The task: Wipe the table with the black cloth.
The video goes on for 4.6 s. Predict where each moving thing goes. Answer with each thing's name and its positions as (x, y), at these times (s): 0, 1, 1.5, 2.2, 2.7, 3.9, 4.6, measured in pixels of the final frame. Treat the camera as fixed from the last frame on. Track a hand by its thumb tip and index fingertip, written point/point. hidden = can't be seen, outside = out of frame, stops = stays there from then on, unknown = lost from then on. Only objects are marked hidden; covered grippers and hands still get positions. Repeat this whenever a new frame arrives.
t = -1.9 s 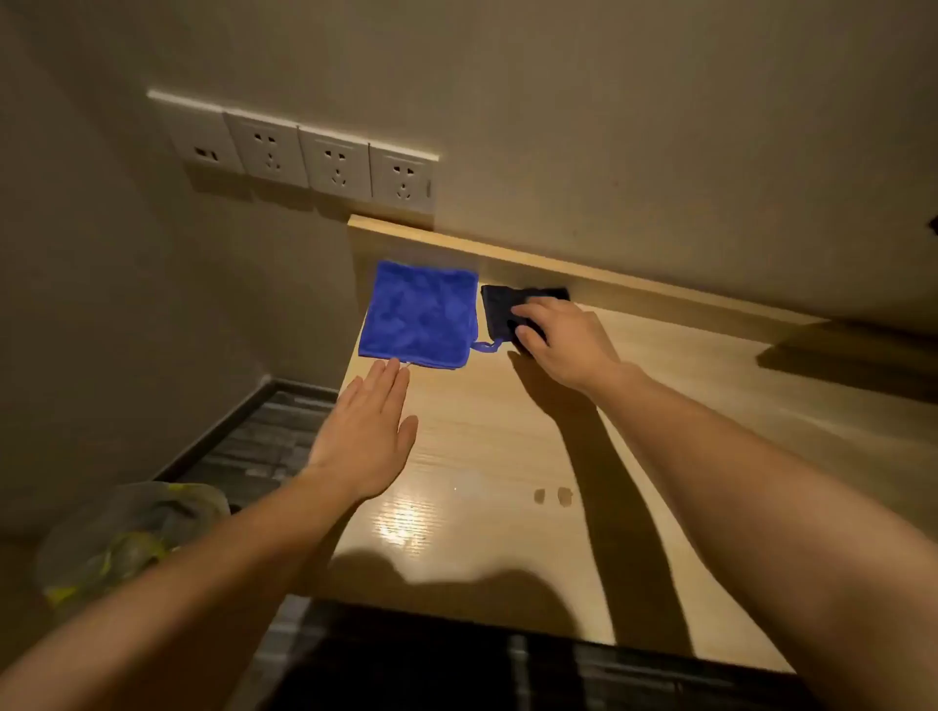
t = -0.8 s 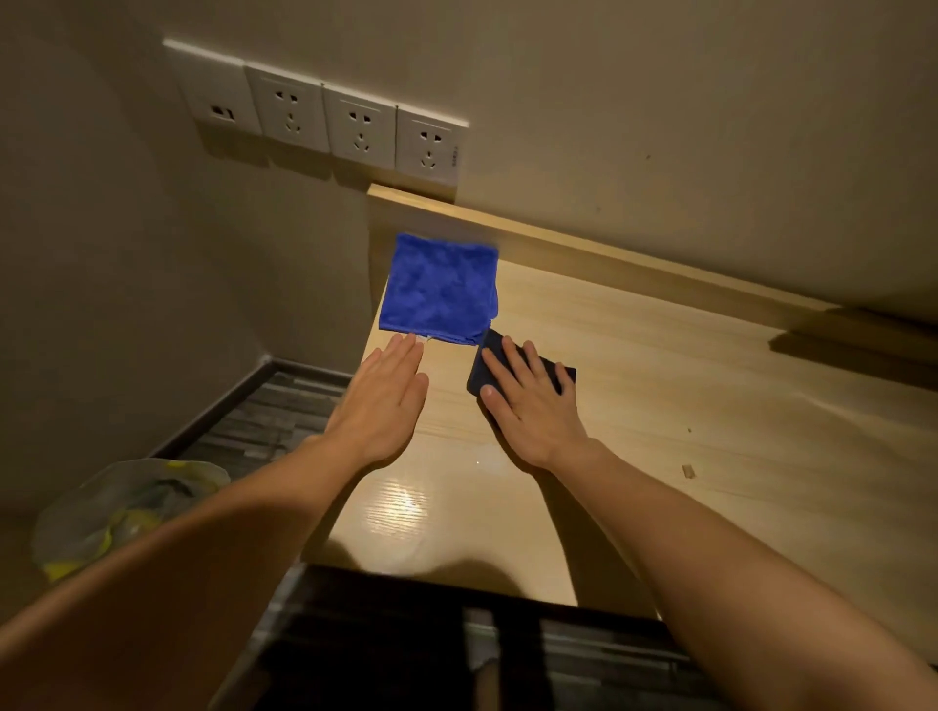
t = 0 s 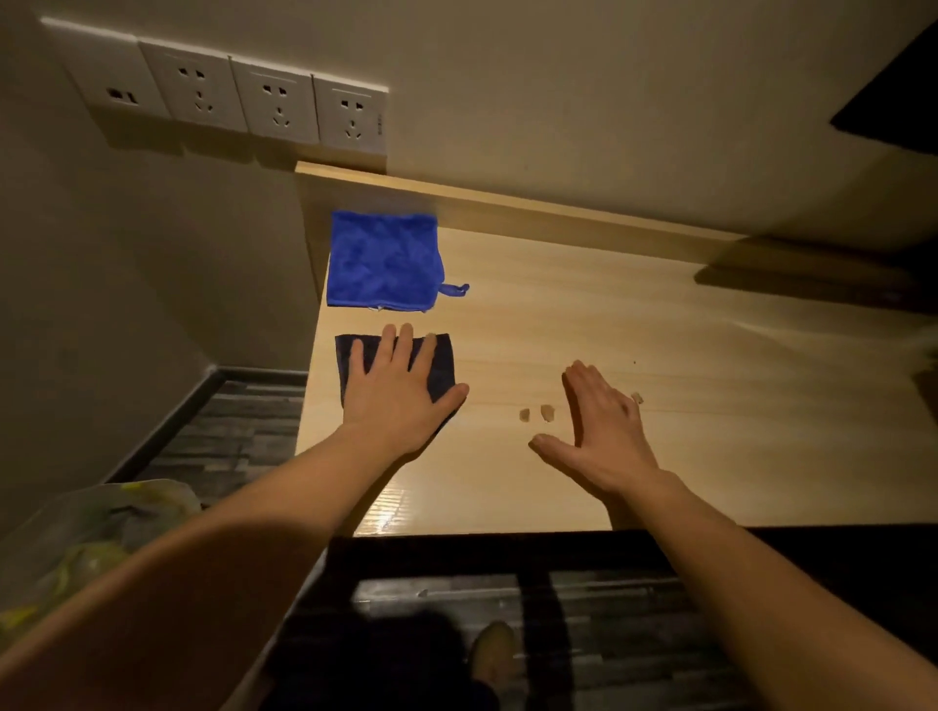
black cloth: (396, 375) (399, 488) (485, 327) (457, 388) (468, 485) (511, 252) (515, 295)
left hand: (462, 379)/(429, 331) (445, 497)/(420, 451) (506, 329)/(493, 305) (504, 405)/(489, 359) (509, 498)/(492, 460) (450, 374)/(422, 327) (452, 369)/(422, 323)
right hand: (535, 431)/(570, 366) (535, 442)/(571, 373) (534, 440)/(570, 372) (534, 441)/(571, 372) (535, 442)/(572, 373) (508, 259)/(507, 236) (498, 306)/(482, 281)

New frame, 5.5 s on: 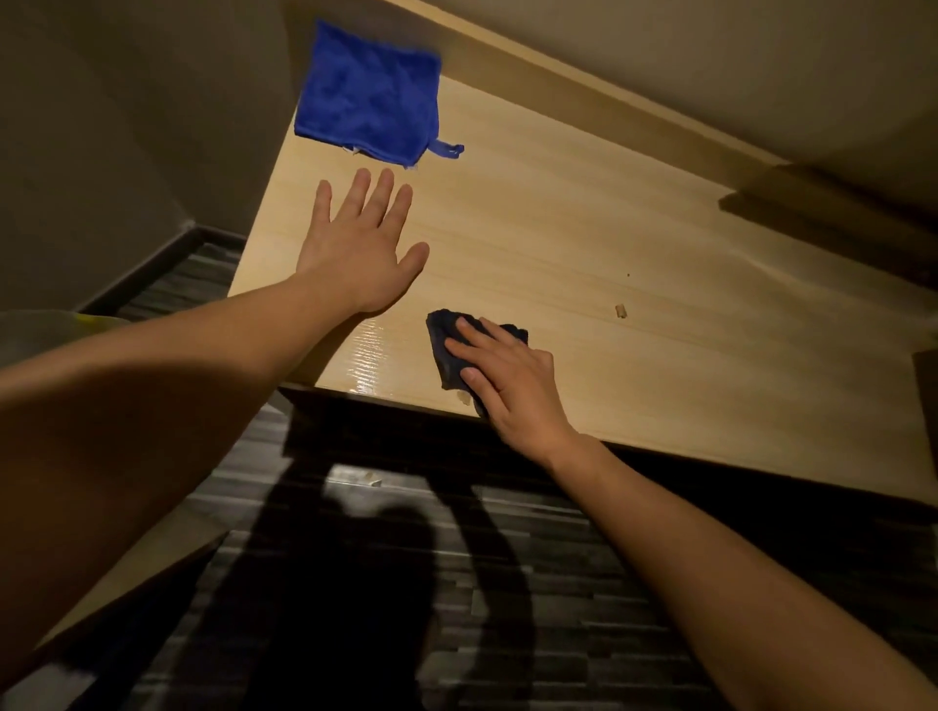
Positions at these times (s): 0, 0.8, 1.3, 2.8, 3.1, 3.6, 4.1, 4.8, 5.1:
black cloth: (472, 355) (582, 188) (580, 154) (615, 391) (643, 236) (646, 175) (653, 277) (646, 423) (713, 322)
left hand: (424, 235)/(400, 181) (510, 255)/(474, 199) (508, 256)/(476, 197) (573, 271)/(544, 223) (575, 274)/(543, 222) (571, 275)/(543, 221) (578, 274)/(547, 222) (634, 291)/(618, 247) (655, 307)/(621, 251)
right hand: (469, 364)/(450, 341) (593, 188)/(575, 169) (577, 161)/(553, 140) (628, 382)/(611, 352) (657, 224)/(642, 204) (631, 194)/(617, 165) (643, 299)/(623, 264) (645, 442)/(626, 413) (725, 320)/(711, 291)

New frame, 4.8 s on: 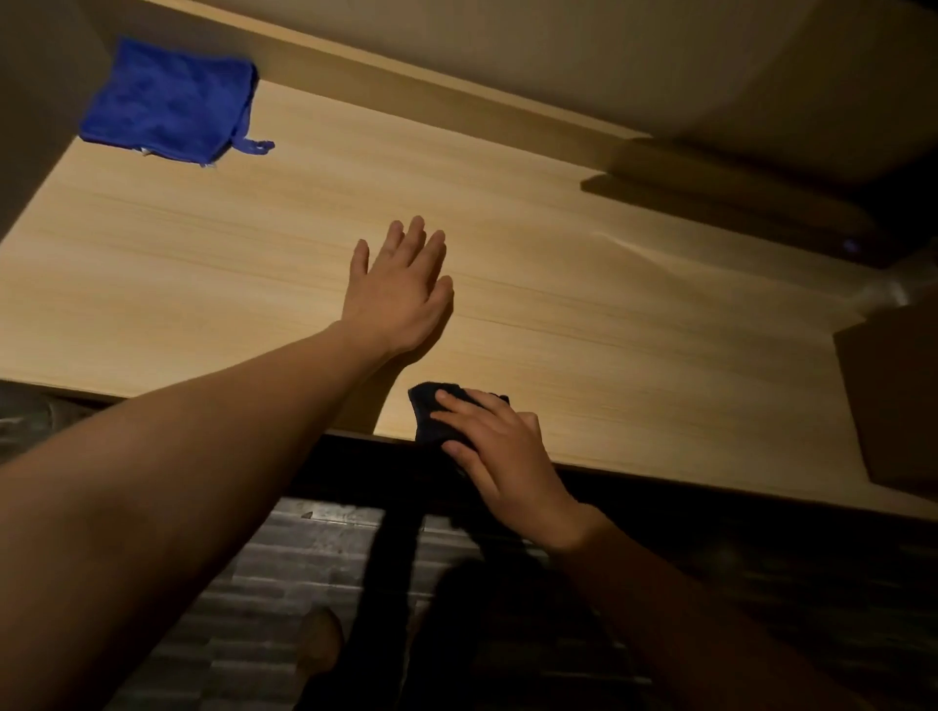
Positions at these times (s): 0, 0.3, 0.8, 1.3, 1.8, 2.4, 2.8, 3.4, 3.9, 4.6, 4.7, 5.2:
black cloth: (454, 418) (530, 301) (548, 168) (549, 230) (540, 358) (590, 376) (606, 191) (607, 239) (604, 361) (509, 402) (470, 354) (381, 213)
left hand: (446, 274)/(436, 231) (472, 290)/(445, 236) (470, 288)/(443, 234) (470, 290)/(444, 235) (473, 289)/(445, 238) (543, 297)/(517, 243) (540, 298)/(516, 243) (542, 298)/(517, 243) (544, 297)/(519, 242) (489, 356)/(508, 387) (466, 335)/(497, 349) (366, 173)/(394, 196)
right hand: (448, 440)/(434, 407) (538, 297)/(528, 267) (536, 181)/(527, 159) (533, 247)/(517, 220) (521, 382)/(507, 341) (594, 361)/(575, 335) (601, 192)/(589, 177) (590, 255)/(574, 229) (585, 384)/(574, 342) (501, 427)/(482, 384) (453, 387)/(443, 334) (419, 179)/(402, 206)

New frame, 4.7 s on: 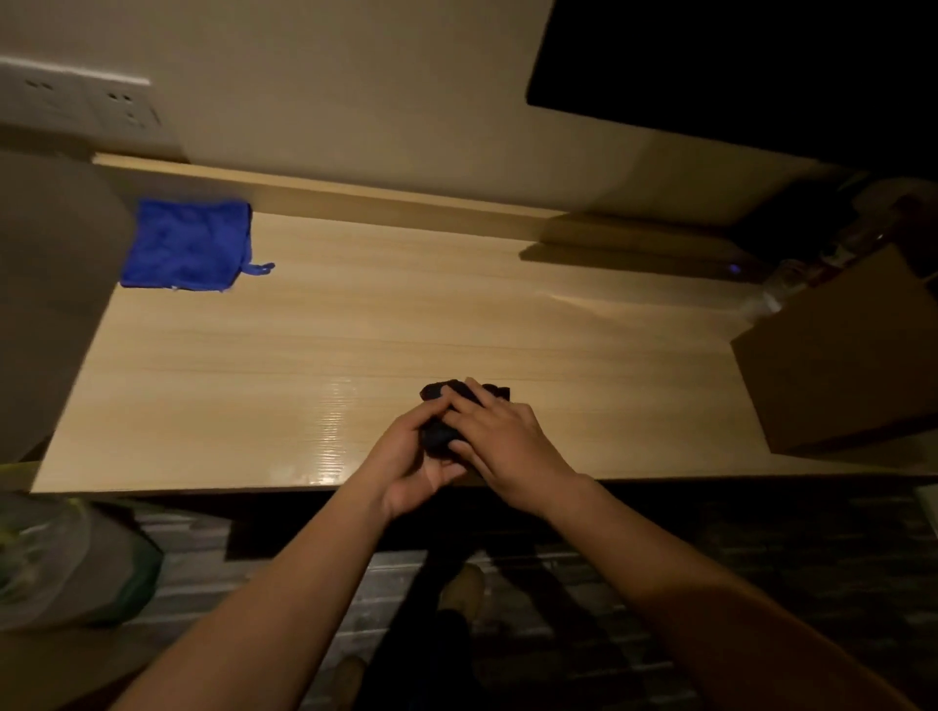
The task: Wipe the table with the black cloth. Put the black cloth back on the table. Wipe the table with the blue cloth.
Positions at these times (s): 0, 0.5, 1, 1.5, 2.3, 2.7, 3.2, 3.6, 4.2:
black cloth: (459, 413) (376, 316) (305, 232) (295, 245) stops
blue cloth: (188, 245) (188, 245) (188, 245) (201, 253) (191, 277) (167, 355) (164, 426) (209, 405) (262, 318)
left hand: (455, 402)/(477, 407) (364, 294)/(384, 302) (260, 206)/(265, 206) (214, 241)/(205, 214) (221, 278)/(218, 239) (200, 356)/(194, 310) (174, 426)/(172, 381) (198, 392)/(214, 360) (283, 315)/(274, 276)
right hand: (451, 441)/(437, 402) (402, 291)/(391, 308) (332, 206)/(332, 209) (302, 342)/(335, 313) stops

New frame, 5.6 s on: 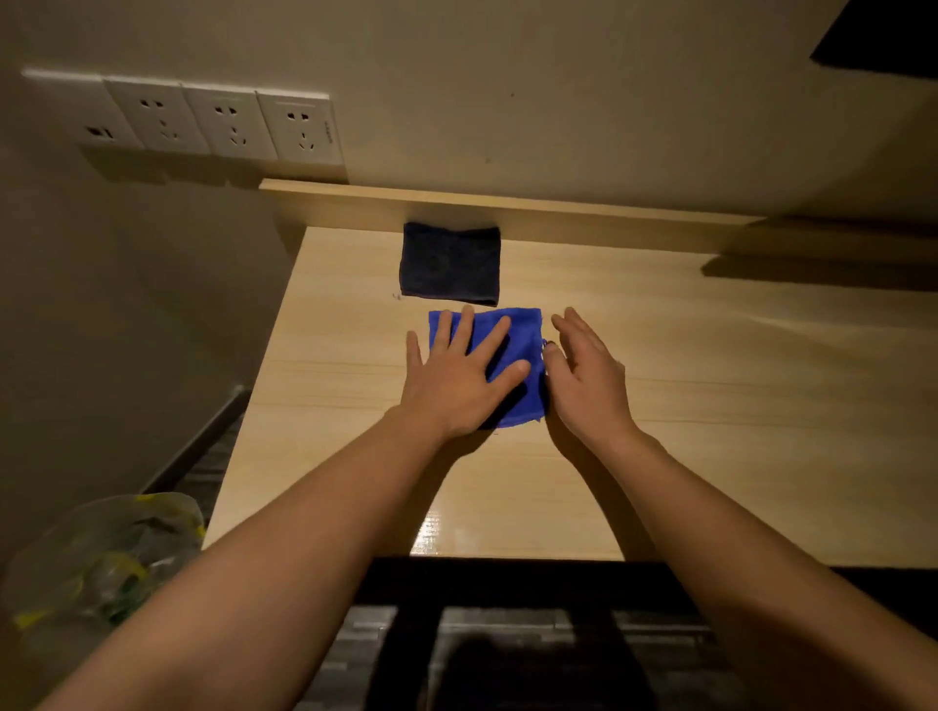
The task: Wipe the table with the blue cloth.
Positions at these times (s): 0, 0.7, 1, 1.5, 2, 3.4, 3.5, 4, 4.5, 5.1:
blue cloth: (485, 367) (484, 364) (489, 418) (497, 525) (556, 298) (579, 492) (579, 514) (671, 446) (626, 280) (640, 322)
left hand: (522, 359)/(501, 314) (397, 381)/(375, 336) (395, 381)/(375, 338) (421, 384)/(409, 335) (472, 375)/(441, 328) (473, 379)/(448, 329) (496, 382)/(473, 330) (576, 378)/(544, 335) stops
right hand: (551, 343)/(553, 314) (433, 376)/(447, 322) (436, 434)/(453, 373) (472, 548)/(469, 507) (542, 291)/(539, 272) (549, 497)/(545, 443) (553, 522)/(545, 468) (671, 430)/(653, 396) (612, 276)/(605, 253) (607, 328)/(604, 291)

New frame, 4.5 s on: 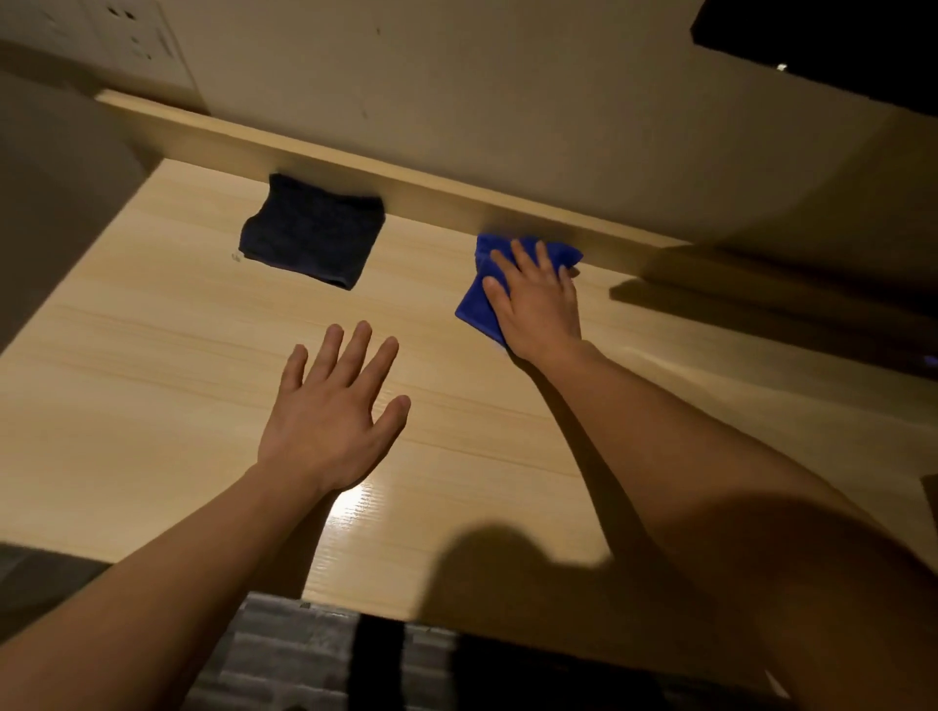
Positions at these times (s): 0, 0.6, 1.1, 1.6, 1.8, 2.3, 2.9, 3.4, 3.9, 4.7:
blue cloth: (514, 287) (511, 339) (491, 513) (486, 646) (586, 472) (599, 305) (613, 425) (610, 585) (663, 457) (657, 366)
left hand: (401, 390)/(387, 331) (402, 392)/(386, 332) (417, 411)/(414, 342) (508, 423)/(491, 358) (513, 426)/(490, 358) (512, 424)/(492, 357) (513, 425)/(491, 357) (517, 427)/(505, 364) (560, 440)/(543, 374) (560, 440)/(542, 375)
right hand: (494, 279)/(500, 251) (465, 339)/(482, 295) (442, 515)/(462, 447) (477, 653)/(470, 580) (580, 460)/(578, 413) (566, 305)/(576, 270) (566, 428)/(576, 373) (572, 592)/(575, 523) (653, 452)/(646, 407) (611, 369)/(621, 322)

